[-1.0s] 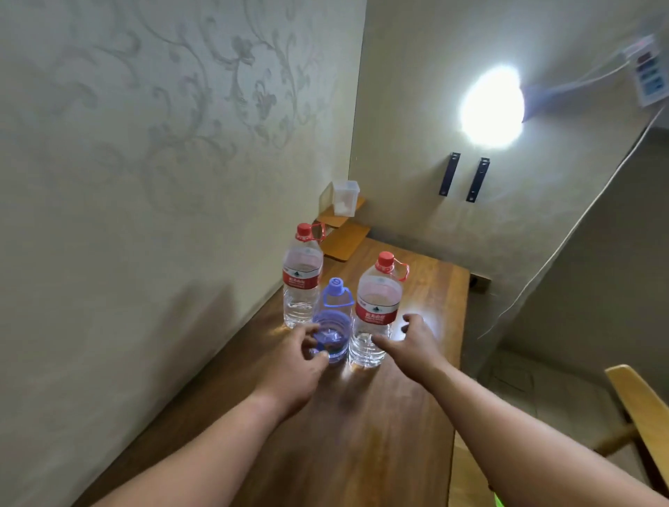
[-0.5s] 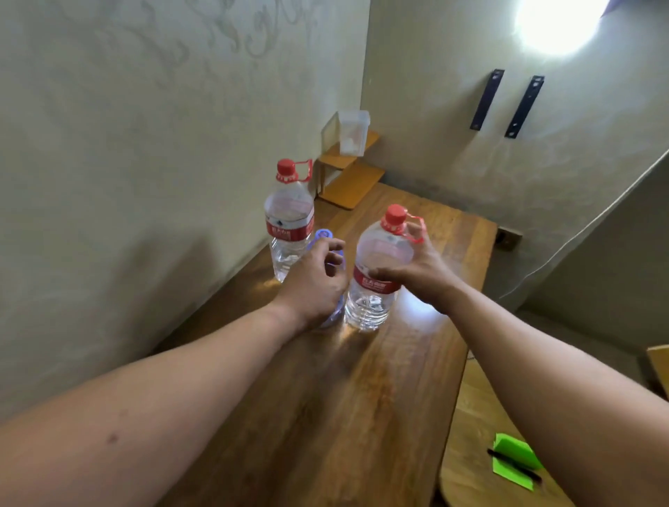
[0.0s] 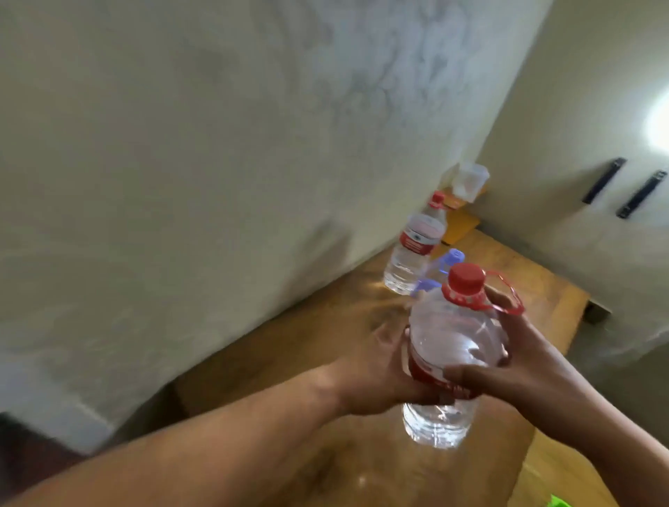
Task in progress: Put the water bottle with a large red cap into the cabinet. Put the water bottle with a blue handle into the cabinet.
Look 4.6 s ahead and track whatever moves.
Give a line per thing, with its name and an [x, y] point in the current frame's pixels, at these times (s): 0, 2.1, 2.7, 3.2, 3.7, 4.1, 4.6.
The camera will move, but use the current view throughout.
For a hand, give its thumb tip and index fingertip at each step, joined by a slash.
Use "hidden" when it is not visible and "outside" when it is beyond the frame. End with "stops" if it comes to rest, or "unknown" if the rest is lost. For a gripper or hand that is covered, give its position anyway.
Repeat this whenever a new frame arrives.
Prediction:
wide red-capped water bottle: [452, 355] outside outside stops
blue water bottle with handle: [439, 272] [439, 272] [439, 272] [439, 272] [439, 272] [435, 292] [436, 309]
left hand: [444, 394]/[440, 300] outside outside [71, 396]/[59, 412] [335, 318]/[334, 301] [443, 302]/[419, 267] [459, 319]/[441, 286]
right hand: [444, 383]/[464, 287] outside outside [190, 401]/[196, 393] [438, 370]/[449, 363] [450, 314]/[474, 291] [436, 324]/[454, 291]

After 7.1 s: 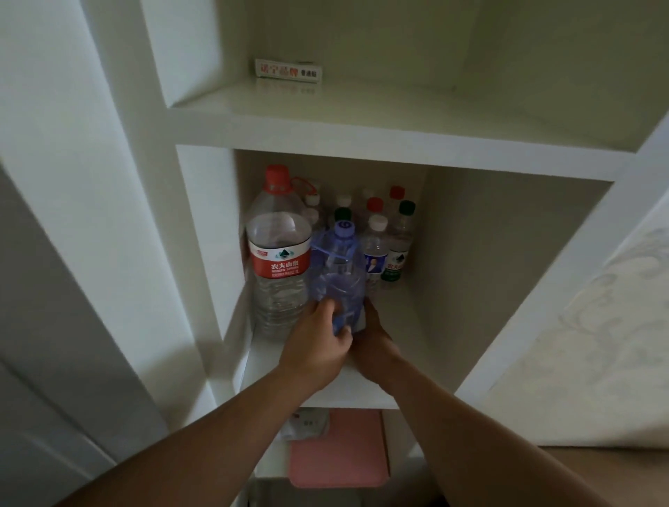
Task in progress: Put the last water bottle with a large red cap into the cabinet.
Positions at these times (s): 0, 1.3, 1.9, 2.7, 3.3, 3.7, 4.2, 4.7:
slimmer red-capped water bottle: outside outside outside outside outside [539, 383] [422, 298] [422, 285]
left hand: [347, 326]/[341, 315] outside outside outside outside outside/[508, 360] [442, 343]/[409, 281] [402, 359]/[379, 365]
right hand: [346, 335]/[364, 299] outside outside outside outside outside/[572, 393] [398, 351]/[443, 314] [395, 382]/[409, 375]

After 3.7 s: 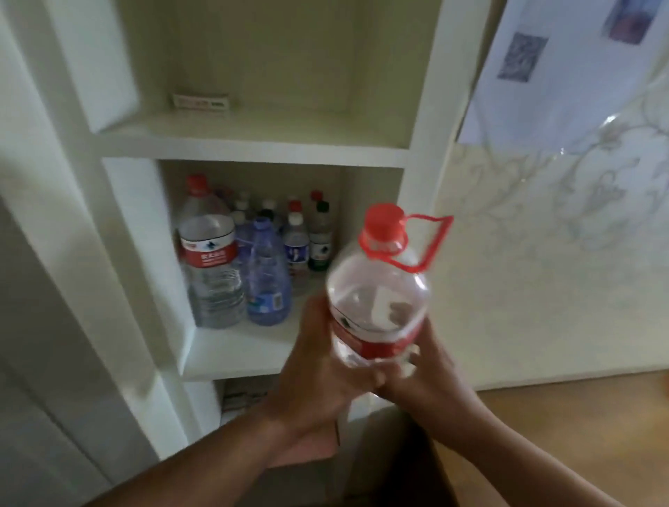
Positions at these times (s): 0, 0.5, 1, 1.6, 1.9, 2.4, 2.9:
slimmer red-capped water bottle: [376, 303] [329, 273] [332, 264] [332, 241] [331, 237] stops
left hand: [402, 371]/[351, 288] [339, 300]/[316, 259] [318, 324]/[302, 332] [317, 310]/[315, 314] [312, 313]/[315, 303] stops
right hand: [357, 381]/[388, 302] [308, 312]/[346, 284] [315, 343]/[328, 338] [315, 328]/[332, 308] [315, 326]/[331, 298] [319, 329]/[332, 301] [318, 332]/[333, 301]

